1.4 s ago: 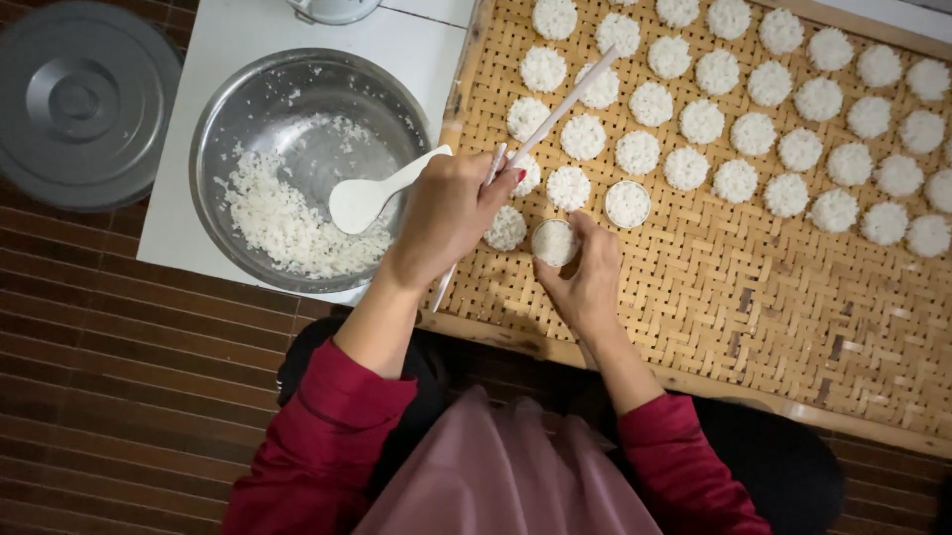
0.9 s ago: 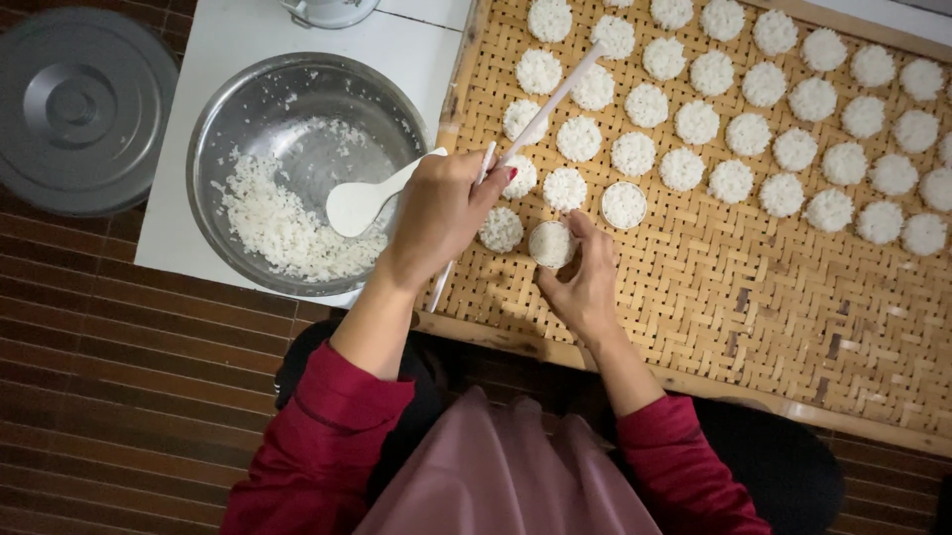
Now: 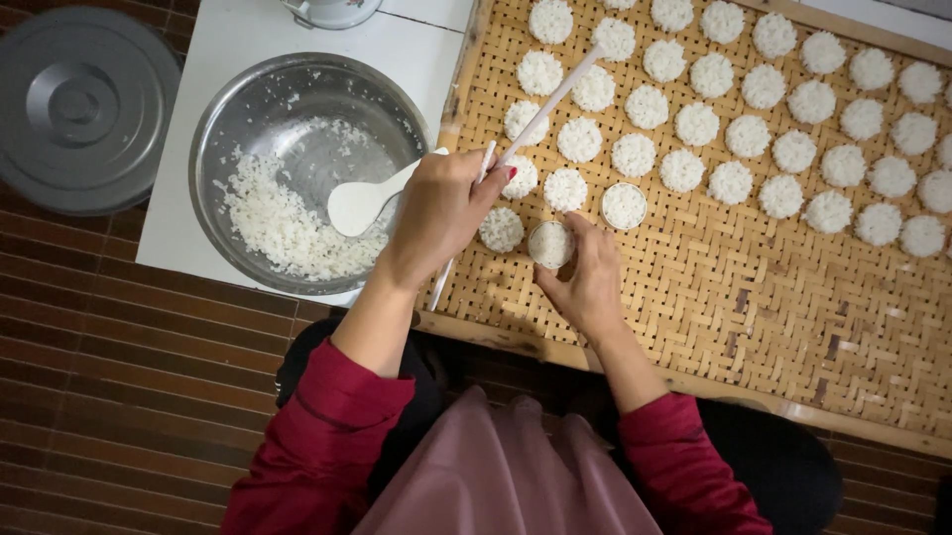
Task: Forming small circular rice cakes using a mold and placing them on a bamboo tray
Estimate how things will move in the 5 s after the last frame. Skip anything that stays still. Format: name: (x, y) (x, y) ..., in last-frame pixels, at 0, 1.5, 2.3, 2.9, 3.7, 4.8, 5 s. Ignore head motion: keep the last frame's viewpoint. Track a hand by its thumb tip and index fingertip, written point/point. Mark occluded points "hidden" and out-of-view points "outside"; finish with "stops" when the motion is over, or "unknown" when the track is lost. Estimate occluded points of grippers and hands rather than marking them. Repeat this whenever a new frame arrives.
small ring mold: (550, 245) (557, 247) (570, 249) stops
pale pink chopstick: (546, 108) (644, 275) (635, 279) (638, 283) (668, 285) (626, 300) (617, 296)
left hand: (513, 170)/(496, 184) (560, 259)/(562, 269) (552, 275)/(572, 194) (557, 272)/(580, 202) (555, 274)/(570, 204) (564, 273)/(564, 201) (569, 271)/(566, 197)
right hand: (539, 268)/(568, 215) (684, 259)/(666, 268) (674, 275)/(666, 279) (684, 276)/(673, 277) (702, 279)/(686, 277) (642, 298)/(627, 305) (636, 296)/(619, 297)

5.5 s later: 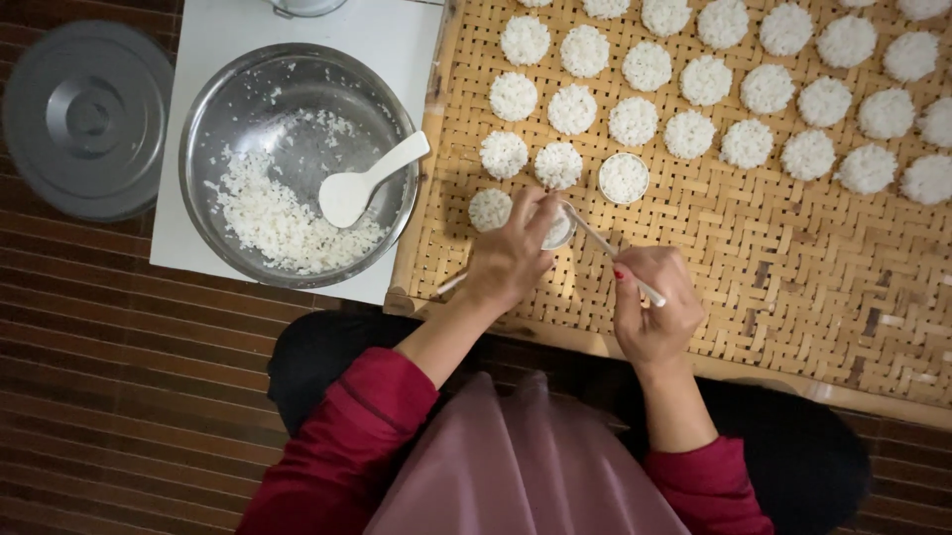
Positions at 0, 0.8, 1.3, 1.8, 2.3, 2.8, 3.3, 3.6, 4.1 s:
small ring mold: (552, 224) (513, 186) (502, 173) (502, 174) (501, 169) (504, 170) (516, 193) (588, 234) (599, 224)
pale pink chopstick: (611, 251) (646, 263) (614, 257) (624, 260) (582, 274) (561, 275) (668, 272) (762, 262) (776, 263)
white chopstick: (479, 267) hidden hidden hidden hidden hidden hidden (511, 282) (532, 272)
left hand: (548, 243)/(557, 199) (510, 206)/(508, 148) (505, 198)/(489, 127) (508, 197)/(489, 132) (509, 199)/(487, 131) (510, 200)/(488, 136) (524, 218)/(506, 157) (580, 238)/(587, 183) (601, 248)/(597, 201)
right hand: (623, 260)/(615, 263) (685, 261)/(662, 263) (642, 255)/(623, 262) (645, 251)/(628, 261) (596, 273)/(585, 283) (566, 278)/(562, 283) (712, 288)/(693, 272) (782, 253)/(755, 254) (790, 248)/(747, 257)

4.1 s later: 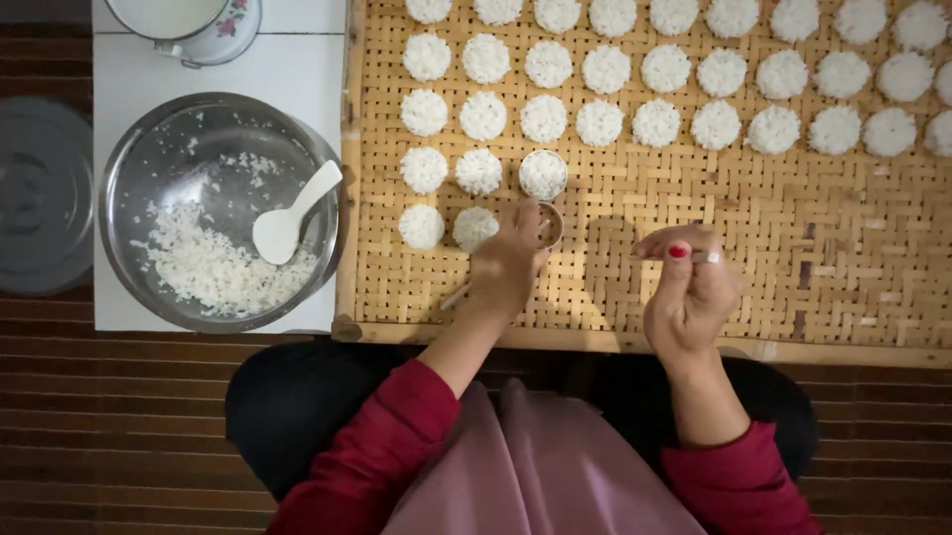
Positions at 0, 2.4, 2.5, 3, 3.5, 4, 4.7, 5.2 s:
small ring mold: (540, 226) (545, 206) stops
pale pink chopstick: (678, 256) (647, 269) (614, 276) (342, 168) (321, 145) (340, 187) (372, 199) (532, 221)
white chopstick: (476, 284) hidden outside (123, 286) (112, 288) (98, 293) (69, 317) (2, 347)
white plastic rice paddle: (292, 217) (292, 217) (292, 217) (285, 213) (285, 206) (269, 245) (272, 240) (422, 171)
steel bowl of rice: (223, 213) (223, 213) (223, 213) (210, 204) (207, 195) (200, 196) (189, 210) (211, 198)
small portion of rice: hidden hidden hidden hidden hidden hidden (231, 263) (375, 168)
right hand: (687, 240)/(654, 252) (641, 252)/(626, 255) (603, 260)/(593, 259) (320, 176)/(326, 175) (297, 189)/(310, 185) (293, 232)/(280, 235) (322, 224)/(304, 222) (516, 195)/(500, 188)

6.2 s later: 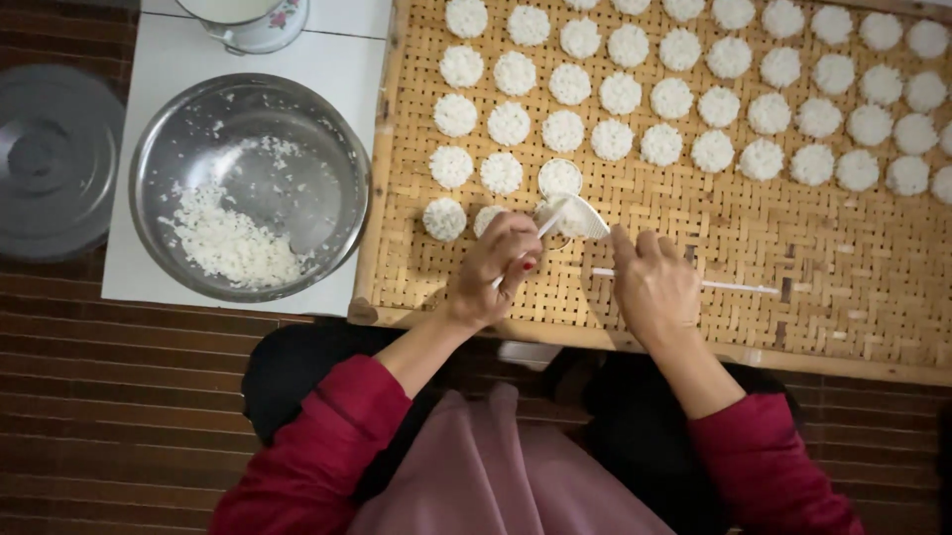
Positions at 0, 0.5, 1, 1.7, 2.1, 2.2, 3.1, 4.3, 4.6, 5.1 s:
pale pink chopstick: (686, 281) (695, 286) (694, 296) (472, 252) (427, 252) (453, 246) (618, 290) (628, 266) (638, 254) (623, 247)
white chopstick: (527, 247) (537, 251) (524, 250) (305, 217) (306, 173) (318, 175) (560, 304) (526, 234) (517, 230) (515, 226)
white plastic rice paddle: (588, 221) (597, 216) (593, 225) (404, 215) (354, 240) (342, 246) stops
small portion of rice: (567, 218) (569, 215) (563, 227) (560, 248) stops
left hand: (537, 261)/(544, 258) (547, 258)/(542, 265) (531, 255)/(526, 269) (307, 177)/(334, 176) (314, 188)/(317, 176) (326, 192)/(324, 180) (575, 309)/(580, 313) (532, 230)/(545, 224) (521, 229)/(535, 224) (520, 222)/(534, 219)
right hand: (625, 254)/(619, 232) (631, 254)/(631, 232) (629, 258)/(632, 243) (458, 265)/(445, 231) (369, 259)/(366, 246) (388, 249)/(380, 229) (617, 274)/(596, 283) (661, 262)/(640, 268) (670, 255)/(647, 259) (664, 239)/(641, 247)

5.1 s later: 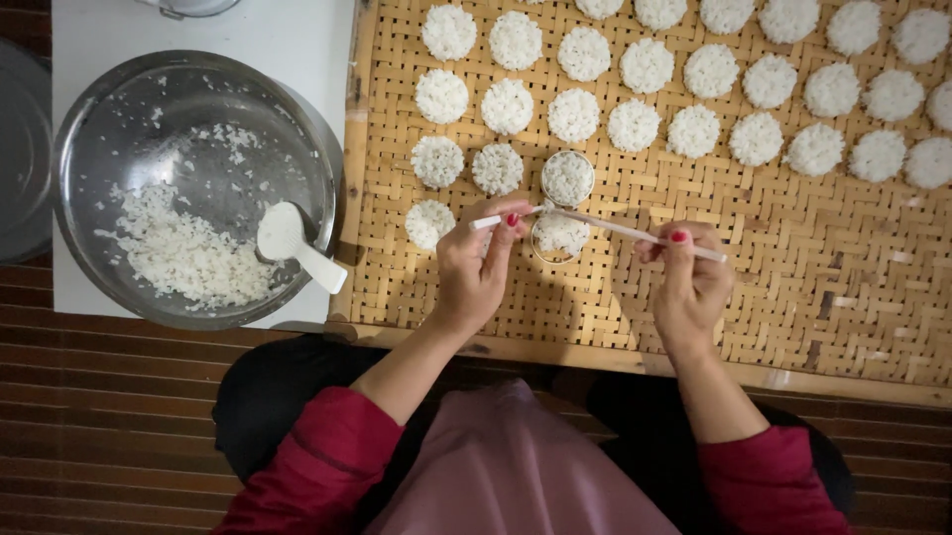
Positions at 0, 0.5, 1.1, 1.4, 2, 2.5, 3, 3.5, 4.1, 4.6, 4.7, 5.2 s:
pale pink chopstick: (637, 233) (644, 263) (651, 268) (641, 280) (649, 251) (647, 248) (651, 266) (652, 249) (652, 241) (657, 240) (668, 252) (654, 245)
white chopstick: (509, 217) (531, 244) (549, 234) (536, 246) (547, 233) (544, 231) (540, 247) (546, 235) (556, 234) (555, 232) (550, 242) (543, 257)
left hand: (514, 214)/(531, 207) (536, 245)/(551, 231) (550, 237)/(574, 224) (547, 241)/(568, 231) (552, 237)/(574, 221) (548, 232)/(571, 216) (548, 243)/(568, 236) (546, 242)/(569, 225) (560, 241)/(581, 221) (553, 239)/(577, 221) (556, 244)/(580, 228) (546, 254)/(567, 244)
right hand: (686, 228)/(657, 235) (687, 256)/(656, 262) (681, 269)/(655, 282) (659, 283)/(641, 292) (675, 253)/(653, 260) (674, 248)/(651, 257) (680, 267)/(653, 274) (678, 252)/(657, 262) (682, 242)/(657, 250) (695, 241)/(667, 246) (706, 247)/(677, 252) (683, 243)/(659, 251)

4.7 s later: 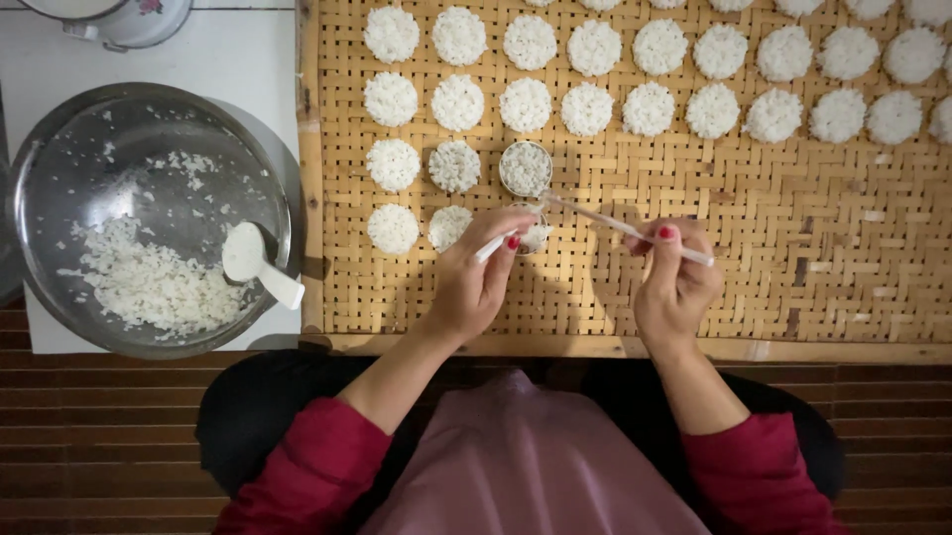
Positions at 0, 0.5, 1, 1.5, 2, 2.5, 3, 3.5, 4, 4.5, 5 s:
pale pink chopstick: (632, 232) (618, 226) (605, 236) (615, 228) (626, 230) (637, 253) (635, 224) (617, 251) (619, 267) (592, 262) (601, 245)
white chopstick: (509, 233) (501, 250) (505, 230) (518, 231) (517, 229) (497, 259) (536, 232) (497, 252) (486, 257) (479, 250) (475, 246)
left hand: (515, 236)/(538, 217) (502, 247)/(526, 235) (504, 236)/(525, 218) (525, 243)/(545, 218) (518, 239)/(543, 217) (506, 255)/(528, 240) (534, 248)/(558, 219) (505, 252)/(529, 234) (492, 256)/(514, 247) (484, 249)/(501, 243) (479, 246)/(496, 235)
right hand: (670, 223)/(642, 232) (645, 221)/(624, 231) (635, 228)/(613, 241) (639, 226)/(618, 236) (663, 227)/(635, 232) (666, 250)/(640, 259) (667, 221)/(643, 229) (658, 242)/(629, 248) (648, 259)/(624, 271) (627, 254)/(602, 265) (644, 243)/(617, 251)

